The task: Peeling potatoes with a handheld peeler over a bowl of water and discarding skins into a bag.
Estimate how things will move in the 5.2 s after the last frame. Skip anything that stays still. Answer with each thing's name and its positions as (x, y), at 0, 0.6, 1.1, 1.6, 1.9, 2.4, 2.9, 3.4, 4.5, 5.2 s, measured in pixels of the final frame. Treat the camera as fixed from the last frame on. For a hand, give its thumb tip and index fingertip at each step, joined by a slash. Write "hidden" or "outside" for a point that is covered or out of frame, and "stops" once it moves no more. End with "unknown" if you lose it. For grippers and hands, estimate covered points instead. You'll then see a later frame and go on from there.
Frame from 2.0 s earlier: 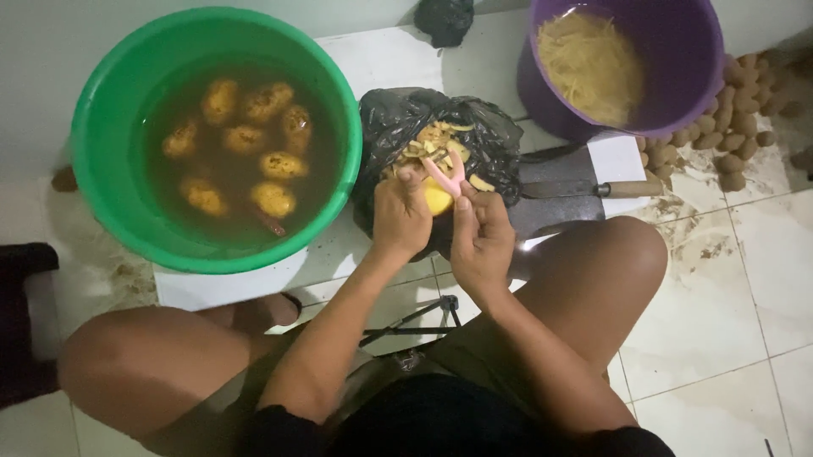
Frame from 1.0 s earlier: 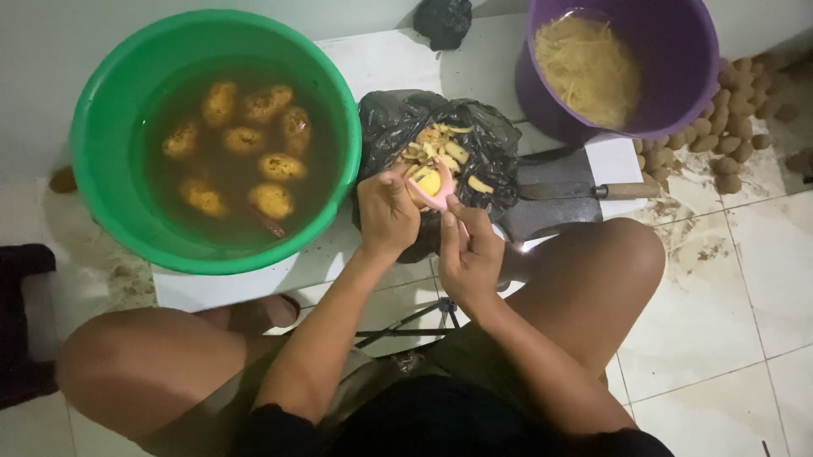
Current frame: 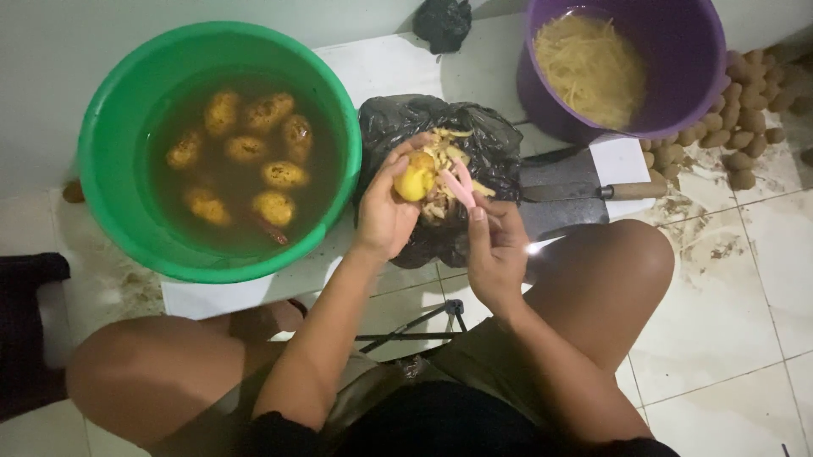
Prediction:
pink Y-shaped peeler: (466, 197) (462, 205) (439, 218) (432, 218) (437, 216) (440, 211) (442, 205) (436, 205) stops
left hand: (406, 157)/(425, 134) (370, 147)/(412, 154) (381, 149)/(424, 158) (382, 146)/(410, 151) (387, 151)/(416, 155) (382, 169)/(411, 161) (375, 166)/(427, 154) (388, 169)/(410, 169) (384, 153)/(410, 155) (390, 162)/(408, 169)
right hand: (475, 212)/(470, 212) (476, 221)/(471, 221) (446, 234)/(448, 237) (439, 237)/(437, 226) (445, 235)/(444, 223) (446, 230)/(445, 225) (457, 216)/(448, 212) (449, 219)/(444, 219) (437, 225)/(439, 219) (444, 225)/(445, 223)

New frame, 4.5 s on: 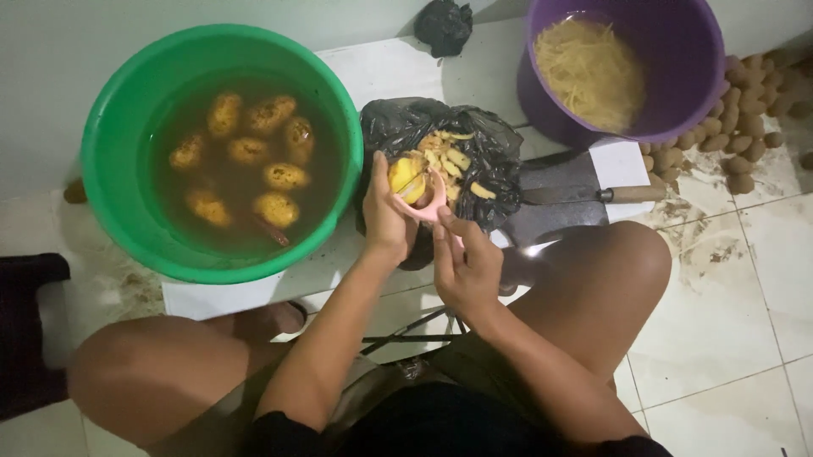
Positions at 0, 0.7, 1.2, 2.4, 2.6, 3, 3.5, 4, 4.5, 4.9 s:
pink Y-shaped peeler: (433, 212) (437, 212) (452, 201) (451, 205) (442, 210) (445, 209) (444, 210) (475, 194) (479, 189) (444, 218)
left hand: (385, 156)/(410, 158) (390, 165)/(409, 172) (391, 160)/(401, 171) (392, 162)/(397, 161) (386, 165)/(395, 162) (384, 161)/(388, 158) (381, 160)/(391, 153) (407, 160)/(434, 163) (398, 162)/(390, 121) (394, 161)/(411, 166)
right hand: (437, 228)/(439, 222) (445, 227)/(445, 226) (466, 218)/(460, 216) (459, 219)/(454, 218) (448, 225)/(446, 224) (454, 226)/(449, 225) (452, 224)/(450, 231) (492, 200)/(487, 210) (492, 201)/(487, 206) (453, 231)/(453, 231)

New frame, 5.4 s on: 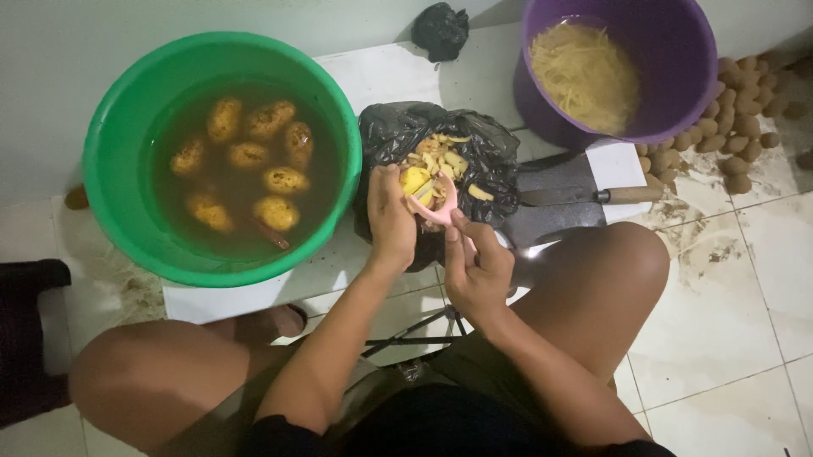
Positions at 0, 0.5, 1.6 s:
pink Y-shaped peeler: (446, 215) (456, 192) (446, 211)
partly peeled yellow potato: (415, 185) (436, 202) (426, 188)
left hand: (392, 167)/(404, 176) (421, 182)/(431, 187) (406, 173)/(426, 165)
right hand: (456, 229)/(453, 228) (468, 205)/(460, 205) (456, 226)/(450, 217)

